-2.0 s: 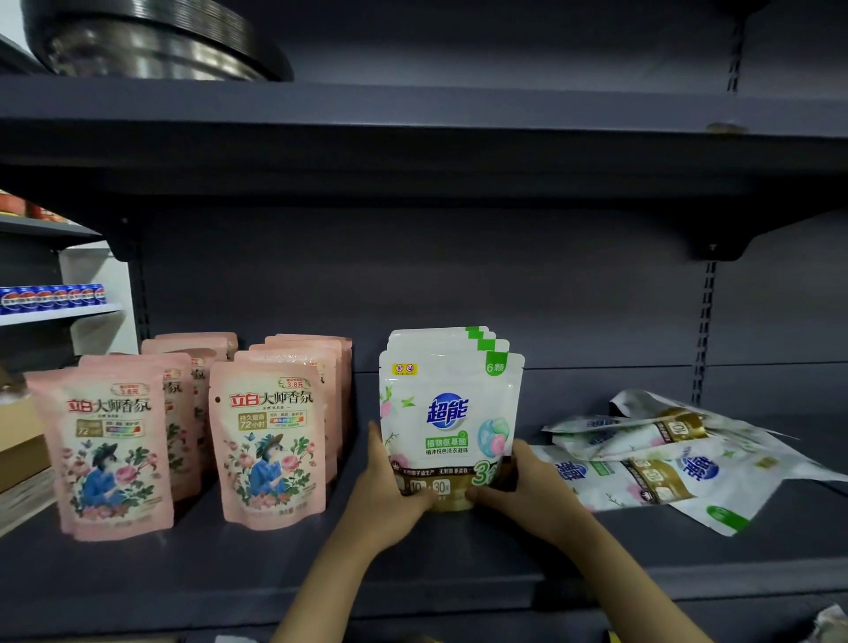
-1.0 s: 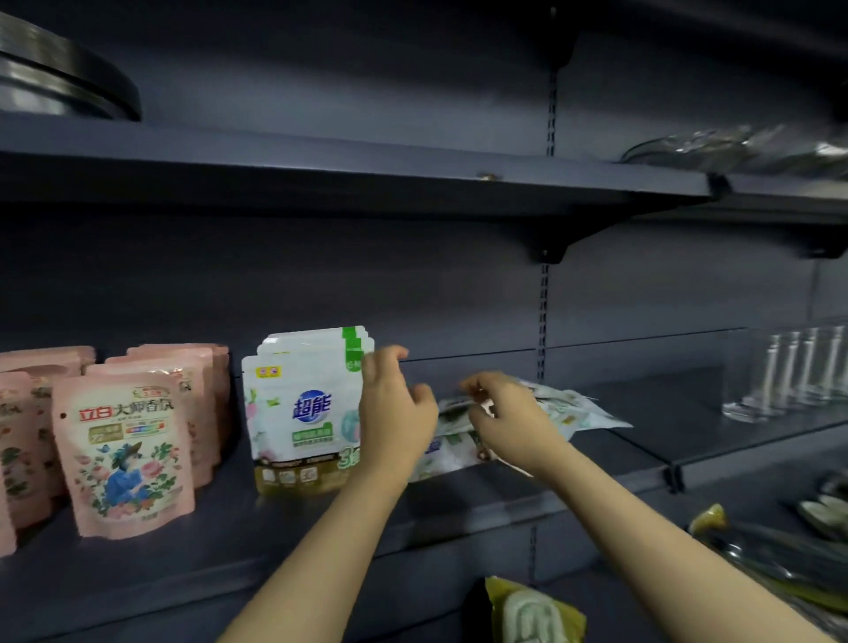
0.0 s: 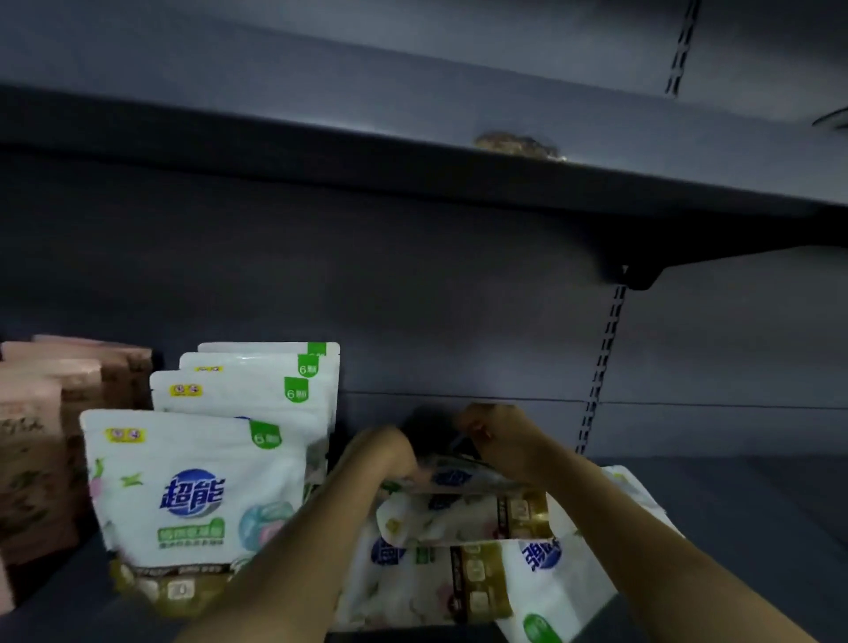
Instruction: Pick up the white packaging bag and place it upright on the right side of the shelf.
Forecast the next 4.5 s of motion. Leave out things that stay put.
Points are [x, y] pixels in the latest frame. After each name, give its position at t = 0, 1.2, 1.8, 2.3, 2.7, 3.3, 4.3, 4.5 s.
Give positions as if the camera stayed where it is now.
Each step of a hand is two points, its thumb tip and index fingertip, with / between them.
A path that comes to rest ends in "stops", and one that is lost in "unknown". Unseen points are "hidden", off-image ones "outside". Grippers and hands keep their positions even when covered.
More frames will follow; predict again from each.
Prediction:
white detergent pouch: [450, 473] [476, 345] [423, 387] [441, 407] [442, 408] [437, 404] [460, 377] [460, 377]
white detergent pouch: [461, 516] [461, 516] [461, 516] [461, 516] [461, 516] [461, 516] [564, 501] [560, 492]
left hand: [433, 471]/[396, 460] [453, 356]/[416, 265] [385, 440]/[386, 434] [379, 450]/[380, 463] [381, 442]/[381, 462] [378, 438]/[379, 439] [526, 354]/[540, 358] [532, 345]/[538, 344]
right hand: [480, 431]/[456, 422] [493, 387]/[488, 370] [447, 412]/[461, 388] [482, 433]/[488, 424] [479, 419]/[492, 422] [469, 417]/[485, 421] [542, 486]/[512, 457] [530, 474]/[508, 449]

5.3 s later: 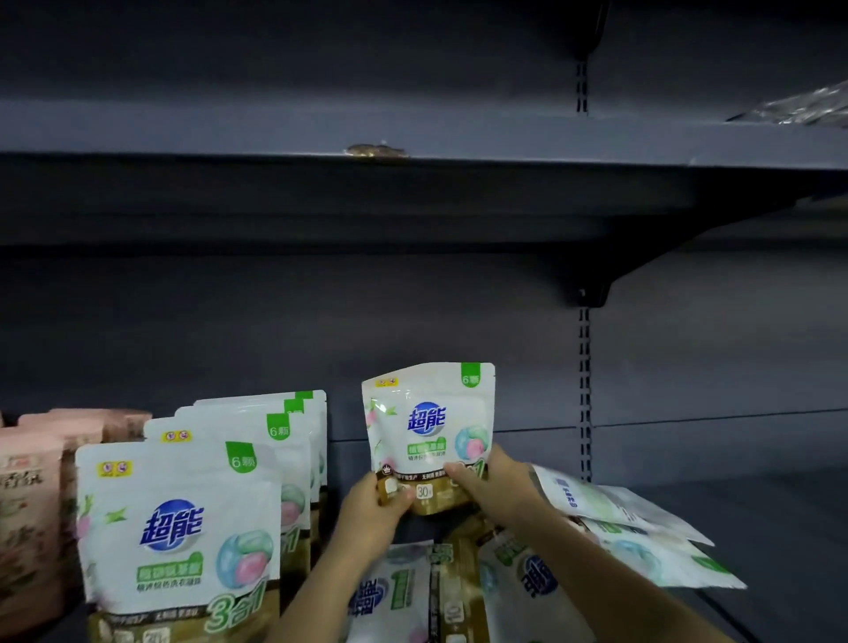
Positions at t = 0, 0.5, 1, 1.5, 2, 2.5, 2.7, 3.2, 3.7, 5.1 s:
white detergent pouch: [429, 435] [429, 465] [427, 464] [426, 470] [411, 454] stops
white detergent pouch: [404, 594] [404, 594] [404, 594] [404, 594] [404, 594] [423, 581] [435, 551] [496, 429] [464, 435] [437, 490]
left hand: [415, 493]/[410, 479] [415, 513]/[405, 512] [367, 516]/[370, 530] [415, 529]/[380, 547] [420, 536]/[417, 566] [442, 458]/[450, 466] [496, 436]/[492, 437] [471, 452]/[363, 401] [412, 464]/[408, 434] [369, 542]/[383, 536]
right hand: [448, 462]/[464, 449] [450, 517]/[482, 477] [445, 511]/[477, 486] [476, 491]/[488, 485] [488, 483]/[494, 497] [451, 528]/[445, 480] [491, 526]/[475, 508] [531, 465]/[517, 447] [493, 461]/[487, 432] [479, 529]/[497, 527]

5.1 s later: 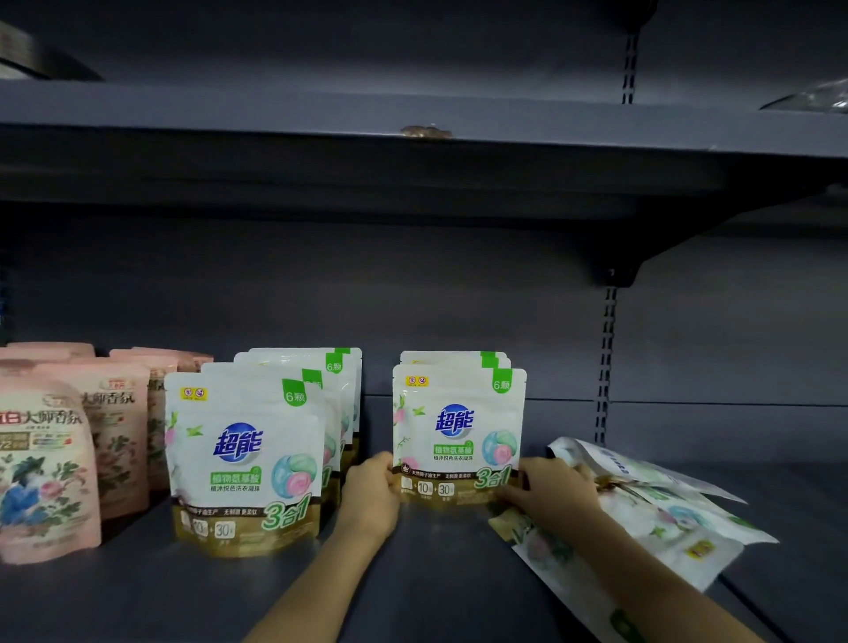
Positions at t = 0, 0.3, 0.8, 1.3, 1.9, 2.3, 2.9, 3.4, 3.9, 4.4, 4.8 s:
white detergent pouch: [457, 436] [462, 435] [459, 433] [461, 380] stops
white detergent pouch: [576, 570] [576, 570] [576, 570] [597, 564] [636, 582] [621, 434] [518, 406] [468, 455] [466, 460] [464, 458] [468, 470]
left hand: [395, 480]/[407, 476] [398, 476]/[409, 470] [400, 478]/[394, 451] [510, 494]/[497, 491] [568, 500]/[564, 515] [546, 454]/[554, 474] [490, 502]/[472, 503] [420, 493]/[415, 469] [415, 509]/[418, 460] [414, 511]/[400, 457] [438, 451]/[434, 416]
right hand: [492, 478]/[509, 480] [511, 475]/[523, 487] [516, 474]/[522, 478] [576, 452]/[569, 472] [687, 538]/[667, 537] [668, 505]/[701, 492] [523, 492]/[519, 456] [487, 510]/[512, 488] [493, 528]/[517, 496] [495, 533]/[515, 492] [567, 496]/[558, 459]

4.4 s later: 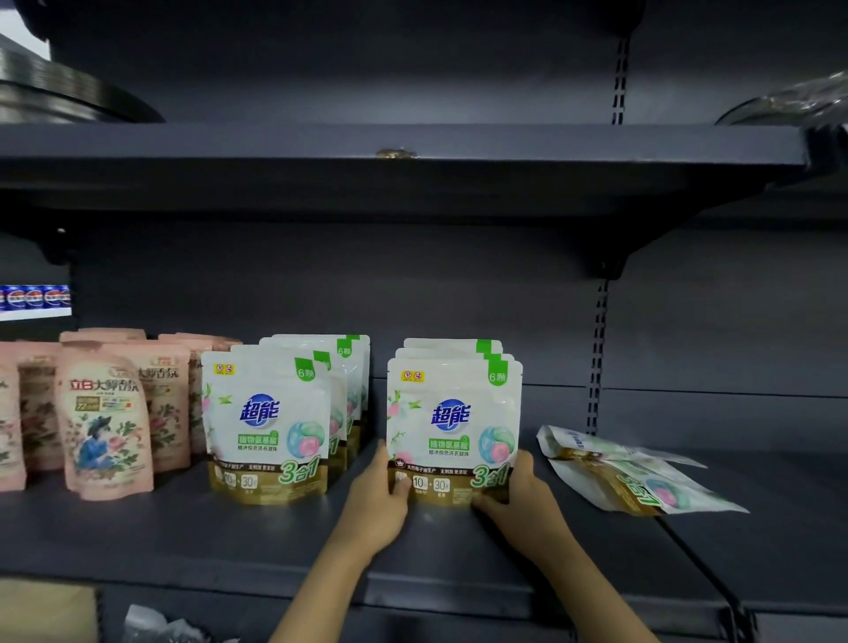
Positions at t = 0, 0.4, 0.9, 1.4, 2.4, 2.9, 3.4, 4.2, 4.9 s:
white detergent pouch: [616, 447] [616, 447] [635, 452] [655, 425] [494, 352] [260, 420] [253, 450] [252, 448] [240, 445]
left hand: [407, 474]/[397, 430] [420, 417]/[417, 389] [619, 438]/[615, 419] [618, 412]/[626, 414] [480, 375]/[443, 331] [226, 489]/[219, 408] [221, 509]/[209, 433] [223, 516]/[195, 427] [356, 319]/[344, 306]
right hand: [477, 496]/[498, 462] [539, 464]/[534, 433] [683, 500]/[675, 498] [680, 497]/[676, 497] [503, 414]/[502, 380] [274, 483]/[273, 427] [267, 513]/[270, 466] [262, 517]/[271, 464] [468, 375]/[459, 373]

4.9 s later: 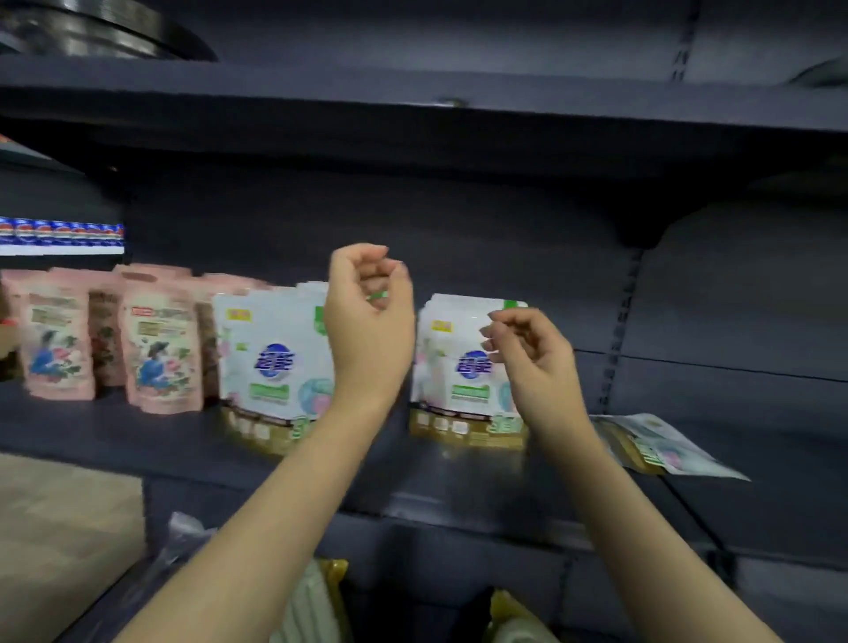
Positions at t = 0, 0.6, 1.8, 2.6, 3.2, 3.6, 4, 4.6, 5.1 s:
white detergent pouch: [659, 447] [632, 445] [621, 354] [468, 399] stops
left hand: [395, 262]/[386, 248] [626, 388]/[612, 378] [595, 370]/[592, 343] [442, 434]/[436, 397] [384, 390]/[396, 377] [389, 346]/[434, 361] [405, 354]/[446, 370] [411, 354]/[421, 380] [388, 355]/[432, 370]
right hand: [493, 324]/[487, 321] [698, 437]/[689, 434] [633, 384]/[664, 360] [477, 428]/[506, 401] [554, 389]/[560, 388] [537, 374]/[496, 382] [521, 385]/[498, 395] [496, 362]/[490, 393] [557, 382]/[511, 386]

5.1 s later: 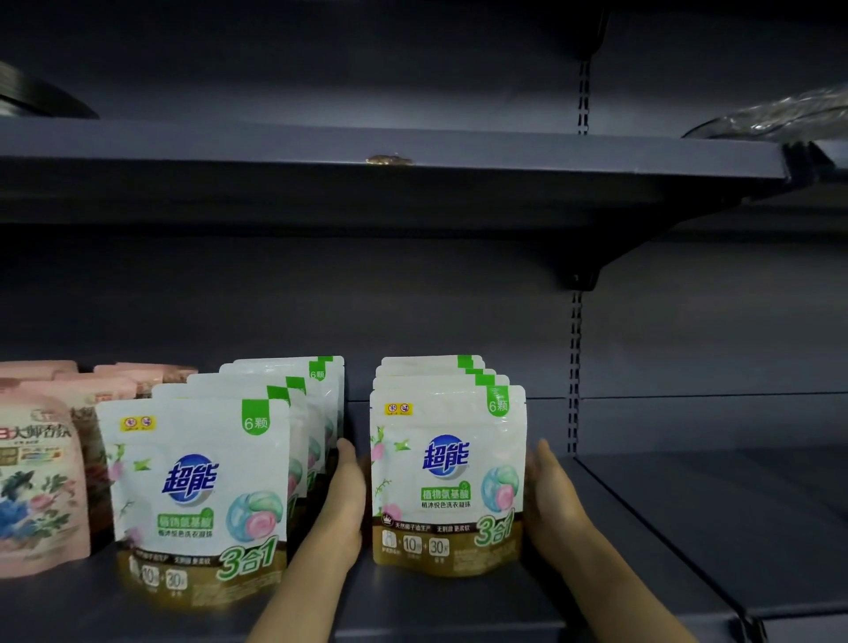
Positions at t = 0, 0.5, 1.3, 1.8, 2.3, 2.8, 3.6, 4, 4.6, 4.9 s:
white detergent pouch: [197, 499] [197, 499] [197, 499] [197, 499] [216, 495] [248, 491] [242, 498] [238, 499] [235, 497] [243, 496]
left hand: [345, 437]/[398, 448] [345, 403]/[406, 415] [53, 325]/[92, 302] [51, 373]/[122, 384] [95, 496]/[195, 494] [123, 457]/[196, 469] [151, 442]/[209, 454] [163, 437]/[212, 449] [154, 452]/[205, 462] [142, 459]/[201, 467]
right hand: [534, 440]/[486, 451] [564, 400]/[547, 394] [349, 371]/[324, 351] [285, 368]/[307, 366] [307, 490]/[291, 500] [352, 463]/[337, 467] [325, 446]/[285, 466] [313, 448]/[281, 469] [316, 460]/[256, 481] [336, 448]/[291, 458]

